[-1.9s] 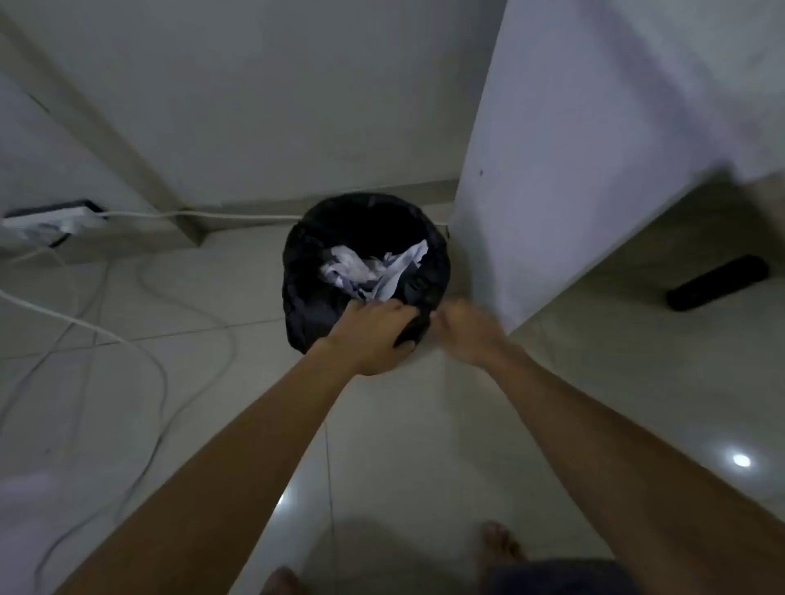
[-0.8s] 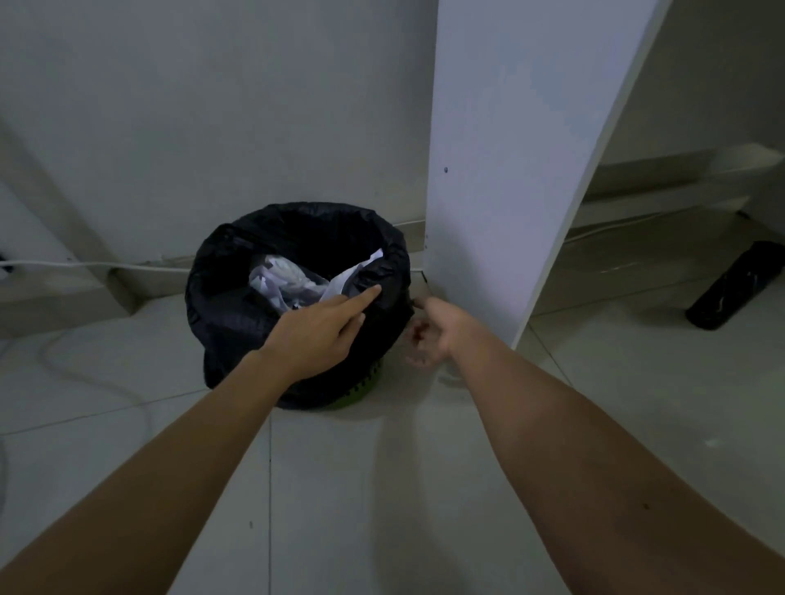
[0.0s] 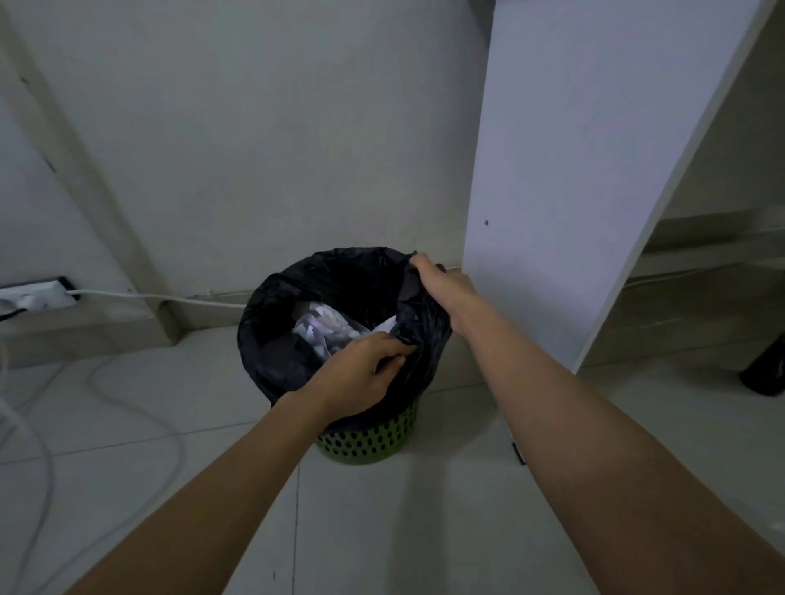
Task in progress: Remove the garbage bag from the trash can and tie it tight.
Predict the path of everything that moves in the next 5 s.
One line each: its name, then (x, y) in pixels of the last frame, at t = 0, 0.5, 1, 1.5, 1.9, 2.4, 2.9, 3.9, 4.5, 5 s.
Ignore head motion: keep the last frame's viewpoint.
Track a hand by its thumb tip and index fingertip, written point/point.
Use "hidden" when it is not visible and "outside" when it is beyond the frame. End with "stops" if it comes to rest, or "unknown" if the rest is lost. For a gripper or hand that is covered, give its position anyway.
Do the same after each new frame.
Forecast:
black garbage bag: (343, 334) (336, 334) (339, 348) (334, 343) (336, 344) (337, 340) (352, 339) (365, 308) (382, 298) (391, 308)
left hand: (402, 356)/(415, 347) (400, 353)/(396, 365) (250, 329)/(250, 339) (332, 311)/(344, 309) (280, 318)/(255, 298) (330, 294)/(339, 302) (346, 301)/(325, 317) (381, 316)/(341, 268) (356, 317)/(364, 290) (369, 309)/(373, 300)
right hand: (403, 258)/(417, 283) (378, 267)/(364, 260) (347, 308)/(351, 313) (346, 276)/(343, 286) (344, 289)/(369, 257) (345, 271)/(344, 273) (387, 282)/(393, 272) (402, 290)/(396, 289) (423, 236)/(426, 240) (424, 252)/(419, 265)

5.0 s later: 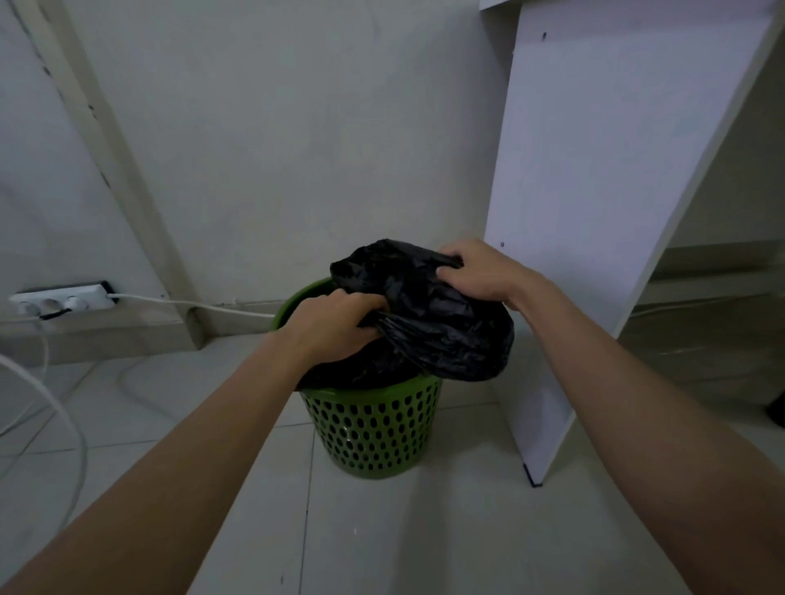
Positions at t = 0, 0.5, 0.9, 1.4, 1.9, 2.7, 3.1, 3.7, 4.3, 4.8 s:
black garbage bag: (407, 321) (389, 322) (396, 309) (395, 313) (401, 305) (381, 327) (380, 327) (381, 328) (382, 318) (380, 304)
left hand: (386, 321)/(390, 313) (374, 295)/(385, 276) (369, 303)/(368, 270) (384, 259)/(398, 259) (406, 267)/(406, 247) (350, 297)/(354, 279) (328, 328)/(340, 285) (320, 294)/(317, 283) (364, 265)/(387, 235) (325, 187)/(360, 190)
right hand: (441, 270)/(435, 282) (412, 349)/(411, 286) (456, 217)/(473, 199) (476, 275)/(462, 249) (455, 166)/(455, 117) (354, 277)/(392, 259) (423, 293)/(432, 280) (414, 299)/(424, 289) (381, 240)/(387, 246) (388, 258)/(401, 247)

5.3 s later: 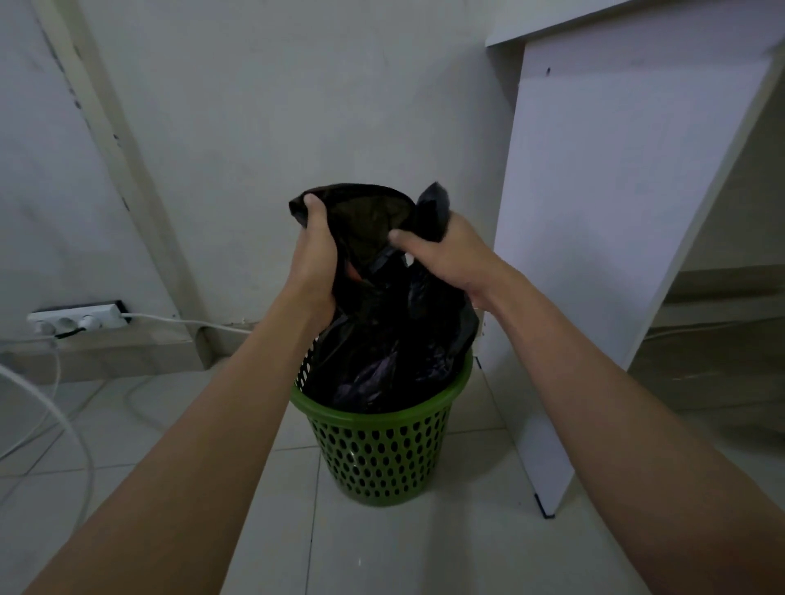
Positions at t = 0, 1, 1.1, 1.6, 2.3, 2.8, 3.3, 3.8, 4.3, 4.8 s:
black garbage bag: (386, 317) (396, 330) (391, 334) (403, 318) (398, 345) (387, 351) (389, 342) (393, 332) (397, 336) (401, 327)
left hand: (313, 196)/(347, 206) (389, 282)/(371, 266) (371, 276)/(350, 263) (339, 257)/(289, 241) (449, 303)/(443, 299) (331, 356)/(340, 321) (379, 294)/(379, 247) (388, 276)/(393, 263) (423, 307)/(414, 297) (431, 335)/(427, 318)
right hand: (390, 233)/(398, 231) (424, 310)/(414, 293) (428, 287)/(425, 285) (481, 236)/(490, 239) (418, 263)/(409, 285) (452, 238)/(461, 264) (388, 299)/(418, 291) (398, 274)/(424, 277) (409, 259)/(442, 256) (408, 252)/(426, 259)

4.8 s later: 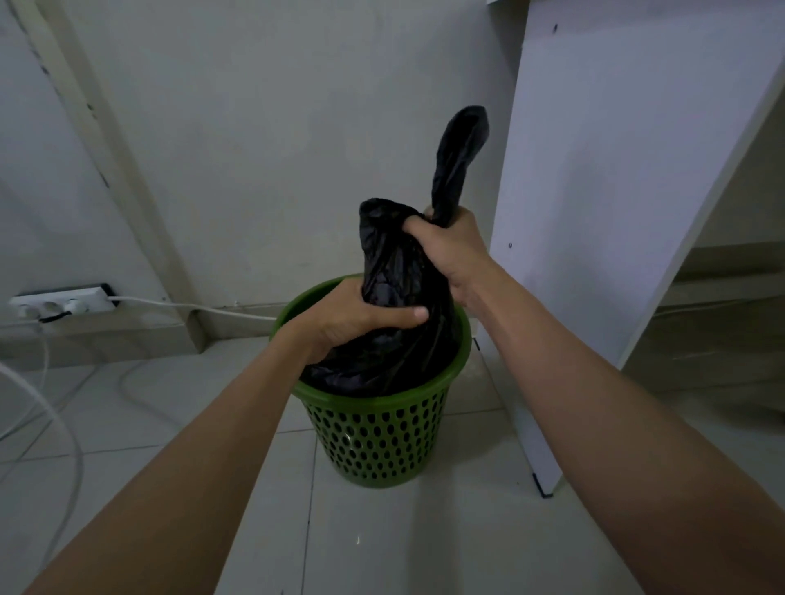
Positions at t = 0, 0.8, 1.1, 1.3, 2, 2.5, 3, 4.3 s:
black garbage bag: (395, 307) (390, 308) (382, 312) (373, 314) (383, 333) (386, 343) (391, 340) (383, 329)
left hand: (427, 314)/(422, 296) (381, 283)/(385, 291) (355, 251)/(370, 265) (331, 238)/(364, 256) (373, 260)/(386, 287) (383, 260)/(384, 276) (399, 281)/(398, 304) (367, 265)/(375, 253)
right hand: (402, 227)/(421, 233) (403, 221)/(419, 231) (454, 213)/(455, 242) (421, 229)/(432, 252) (392, 253)/(384, 265) (408, 247)/(406, 258) (396, 235)/(395, 249) (394, 282)/(384, 280)

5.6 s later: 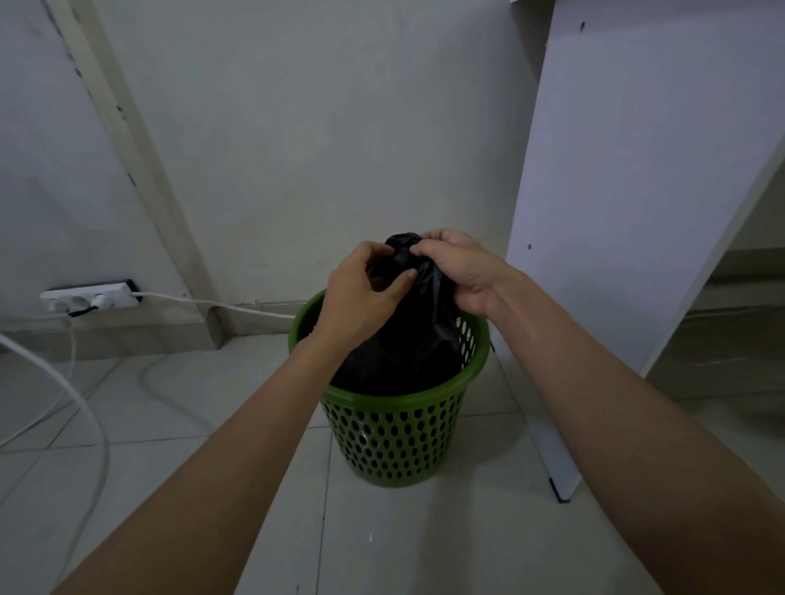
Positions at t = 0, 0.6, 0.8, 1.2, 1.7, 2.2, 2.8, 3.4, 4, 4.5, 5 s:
black garbage bag: (402, 329) (392, 321) (390, 326) (392, 331) (397, 346) (401, 340) (382, 336) (391, 333) (393, 334) (402, 336) (400, 338)
left hand: (413, 269)/(396, 255) (335, 247)/(338, 258) (308, 265)/(312, 276) (338, 272)/(322, 244) (411, 306)/(408, 306) (430, 338)/(410, 305) (351, 275)/(361, 284) (361, 258)/(369, 271) (364, 237)/(383, 259) (359, 260)/(378, 271) (354, 276)/(369, 287)
right hand: (412, 250)/(413, 247) (431, 242)/(430, 268) (445, 261)/(455, 283) (443, 266)/(443, 267) (440, 274)/(438, 277) (431, 261)/(420, 276) (361, 312)/(370, 298) (382, 300)/(391, 288) (392, 299)/(407, 291) (443, 261)/(443, 275) (449, 254)/(452, 263)

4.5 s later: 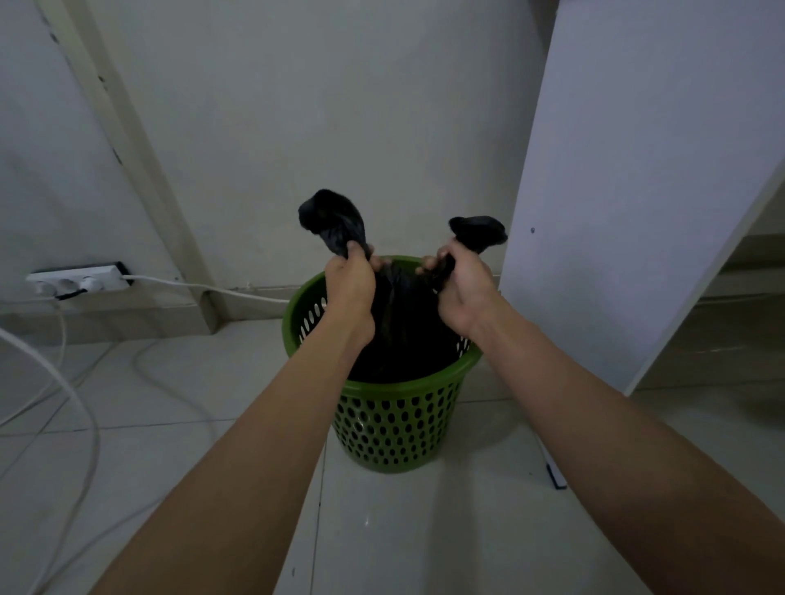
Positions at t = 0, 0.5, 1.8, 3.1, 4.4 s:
left hand: (355, 241)/(376, 254) (350, 259)/(366, 270) (404, 240)/(409, 263) (401, 253)/(404, 250) (379, 238)/(385, 237)
right hand: (443, 243)/(443, 258) (450, 236)/(453, 245) (411, 209)/(405, 213) (398, 209)/(414, 193) (402, 246)/(407, 231)

